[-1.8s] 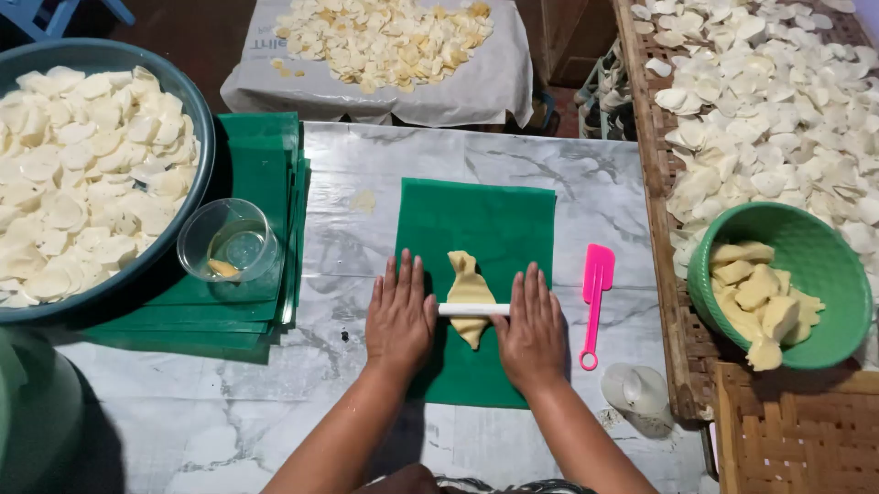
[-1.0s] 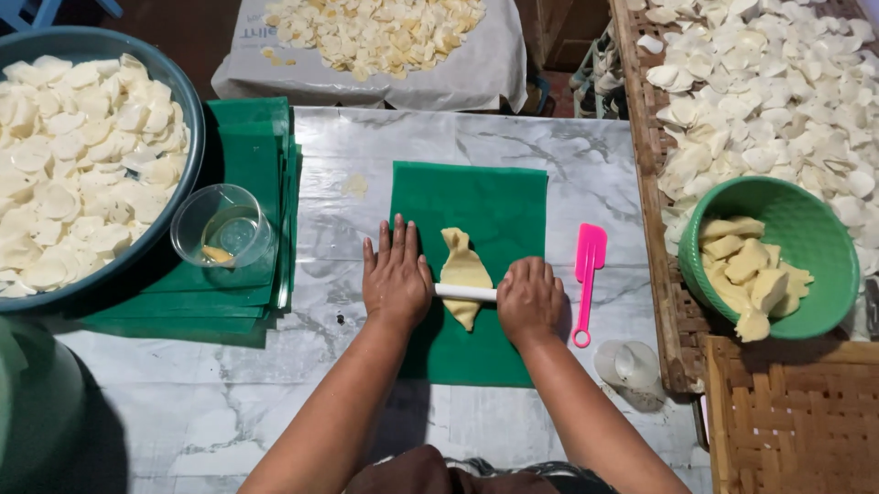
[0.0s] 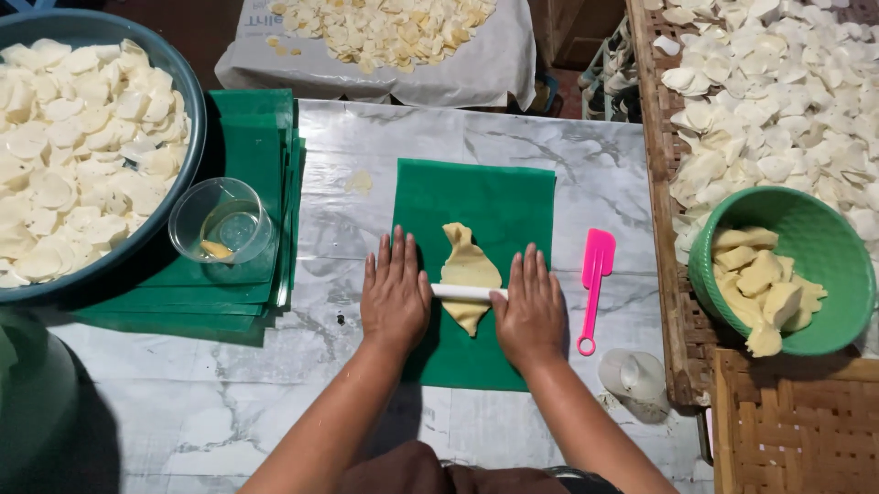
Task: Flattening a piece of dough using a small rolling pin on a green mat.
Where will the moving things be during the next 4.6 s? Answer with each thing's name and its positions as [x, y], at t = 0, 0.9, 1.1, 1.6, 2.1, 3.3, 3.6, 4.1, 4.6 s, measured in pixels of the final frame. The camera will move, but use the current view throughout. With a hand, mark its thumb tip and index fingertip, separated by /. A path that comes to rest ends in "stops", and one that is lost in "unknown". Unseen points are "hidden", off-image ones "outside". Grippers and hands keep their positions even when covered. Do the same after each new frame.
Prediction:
white rolling pin: [467, 292] [467, 278] [466, 266] [530, 288] [497, 251] [466, 274] [471, 277] [470, 262] [469, 283]
left hand: [424, 275]/[411, 237] [431, 242]/[421, 205] [432, 217]/[416, 183] [465, 223]/[455, 232] [435, 281]/[448, 272] [431, 238]/[417, 203] [428, 254]/[416, 214] [428, 226]/[412, 191] [422, 252]/[411, 215]
right hand: [491, 291]/[517, 257] [488, 264]/[515, 229] [486, 242]/[512, 203] [567, 345]/[573, 326] [547, 292]/[548, 269] [497, 257]/[508, 244] [494, 281]/[518, 248] [489, 253]/[514, 254] [499, 269]/[511, 283]

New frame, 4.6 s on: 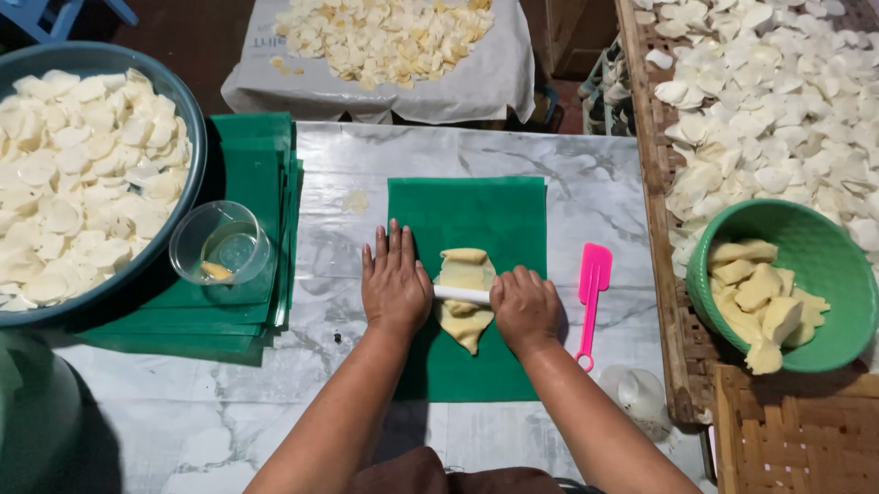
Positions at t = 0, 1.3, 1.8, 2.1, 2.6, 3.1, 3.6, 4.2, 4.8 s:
white rolling pin: [466, 295] [456, 277] [465, 289] [462, 298] [461, 287] [461, 309] [461, 298] [466, 296] [454, 285]
flattened piece of yellow dough: [464, 303] [467, 292] [465, 278] [462, 287] [461, 298] [462, 295] [463, 289] [464, 282] [466, 274]
left hand: [419, 265]/[407, 229] [450, 339]/[418, 289] [426, 275]/[418, 243] [422, 290]/[409, 260] [422, 264]/[410, 232] [416, 287]/[405, 253] [421, 258]/[409, 220] [428, 273]/[415, 239] [471, 353]/[461, 311]
right hand: [495, 280]/[507, 294] [503, 310]/[502, 285] [501, 309]/[493, 290] [490, 319]/[493, 283] [479, 288]/[492, 251] [485, 322]/[484, 298] [484, 281]/[500, 246] [482, 304]/[510, 264] [499, 313]/[505, 290]

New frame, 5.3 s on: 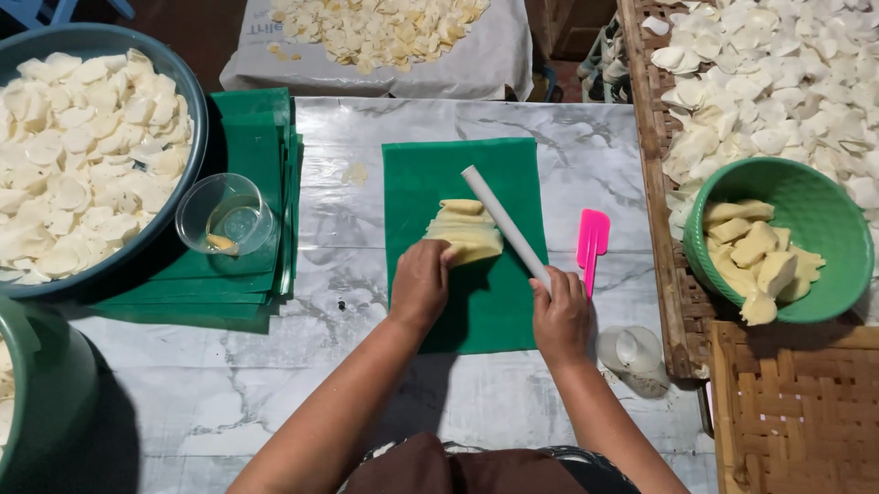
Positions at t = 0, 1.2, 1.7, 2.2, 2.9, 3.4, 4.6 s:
white rolling pin: [510, 229] [454, 235] [476, 249] [535, 219] [519, 275] [459, 267] [469, 291]
flattened piece of yellow dough: [466, 233] [448, 232] [448, 255] [448, 255] [448, 255] [443, 278] [450, 270]
green plastic mat: [466, 246] [466, 246] [458, 233] [462, 236] [453, 276] stops
left hand: [452, 253]/[447, 250] [417, 192]/[403, 162] [450, 346]/[431, 298] [415, 336]/[426, 315] [402, 372]/[416, 339] [426, 245]/[413, 217] [408, 282]/[397, 249]
right hand: [531, 282]/[544, 270] [466, 195]/[485, 160] [514, 280]/[527, 272] [540, 277]/[558, 273] [521, 328]/[551, 292] [477, 269]/[495, 234] [480, 324]/[495, 282]

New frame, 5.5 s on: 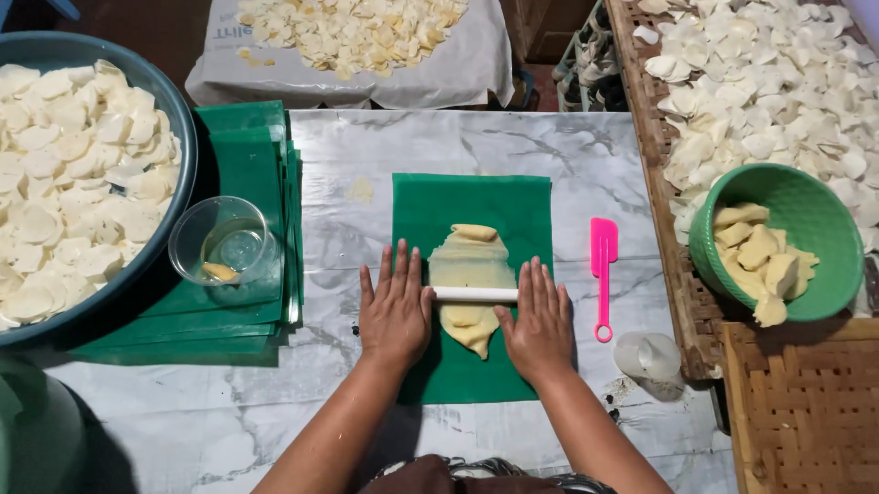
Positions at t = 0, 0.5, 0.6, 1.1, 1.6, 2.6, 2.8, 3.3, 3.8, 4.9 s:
white rolling pin: [474, 294] [465, 266] [467, 276] [532, 207] [488, 219] [471, 255] [466, 255] [469, 257] [468, 246] [466, 248]
flattened piece of yellow dough: [470, 284] [467, 292] [467, 288] [466, 285] [469, 295] [467, 298] [464, 305] [468, 295] stops
left hand: [433, 289]/[416, 250] [425, 231]/[408, 198] [428, 258]/[415, 226] [449, 211]/[453, 191] [450, 266]/[452, 269] [431, 237]/[421, 197] [430, 225]/[419, 187] [431, 240]/[418, 208] [429, 215]/[411, 179] [424, 203]/[408, 169]
right hand: [495, 307]/[525, 266] [488, 243]/[508, 206] [490, 273]/[505, 234] [565, 257]/[572, 244] [537, 249]/[539, 233] [488, 262]/[508, 224] [484, 249]/[506, 215] [487, 253]/[517, 257] [496, 215]/[520, 181] [488, 212]/[506, 177]

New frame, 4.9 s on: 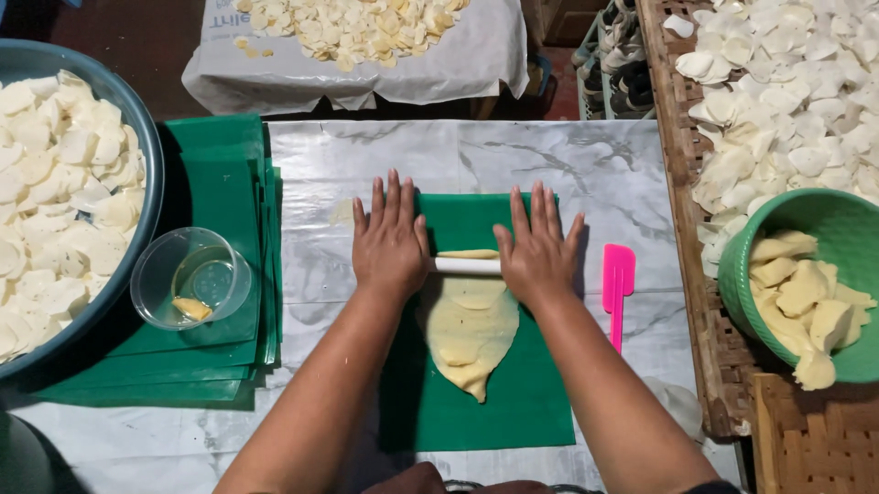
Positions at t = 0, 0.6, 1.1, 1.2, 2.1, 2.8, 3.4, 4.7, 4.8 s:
white rolling pin: [468, 266] [468, 288] [468, 287] [468, 282] [464, 258] [457, 317] [468, 290] [469, 291] [468, 284]
flattened piece of yellow dough: [468, 321] [470, 306] [471, 305] [470, 307] [469, 306] [469, 291] [473, 302] stops
left hand: [424, 219]/[408, 180] [421, 290]/[406, 250] [422, 254]/[406, 216] [419, 240]/[403, 200] [423, 217]/[407, 177] [409, 325]/[415, 295] [437, 270]/[415, 233] [433, 276]/[417, 240] [428, 262]/[411, 228]
right hand: [494, 228]/[514, 189] [502, 301]/[512, 265] [499, 262]/[520, 225] [496, 245]/[512, 207] [486, 230]/[498, 191] [528, 335]/[510, 313] [489, 271]/[519, 230] [491, 279]/[522, 238] [489, 254]/[515, 216]

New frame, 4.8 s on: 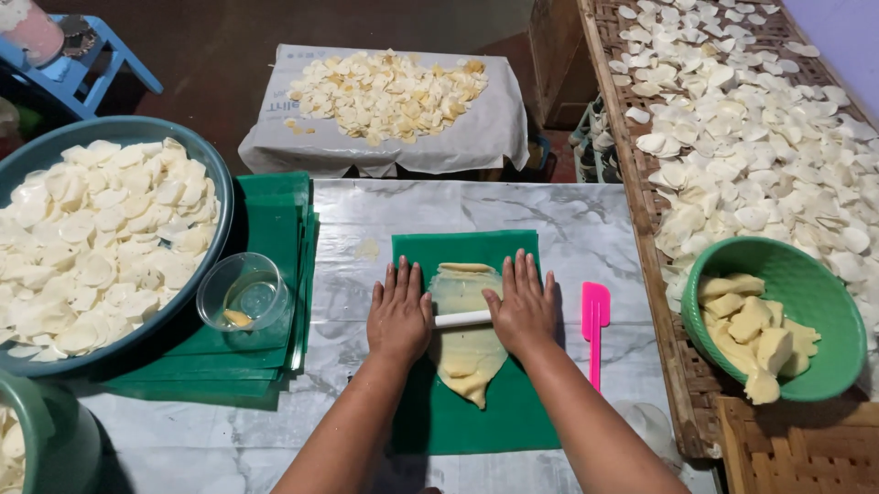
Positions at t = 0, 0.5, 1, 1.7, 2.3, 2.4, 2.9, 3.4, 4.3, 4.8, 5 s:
white rolling pin: [464, 318] [468, 340] [458, 304] [460, 330] [457, 283] [457, 280] [458, 306] [457, 281] [457, 270] stops
left hand: [429, 295]/[416, 267] [429, 337]/[419, 304] [419, 253]/[400, 226] [422, 342]/[412, 304] [428, 245]/[412, 219] [428, 241]/[411, 215] [426, 295]/[414, 264] [425, 224]/[404, 202] stops
right hand: [483, 292]/[507, 262] [489, 344]/[510, 305] [474, 265]/[496, 234] [484, 325]/[503, 285] [467, 247]/[481, 217] [465, 243]/[481, 212] [469, 313]/[484, 272] [476, 239]/[488, 221] [478, 230]/[487, 220] [478, 276]/[484, 262] [478, 272]/[479, 259]

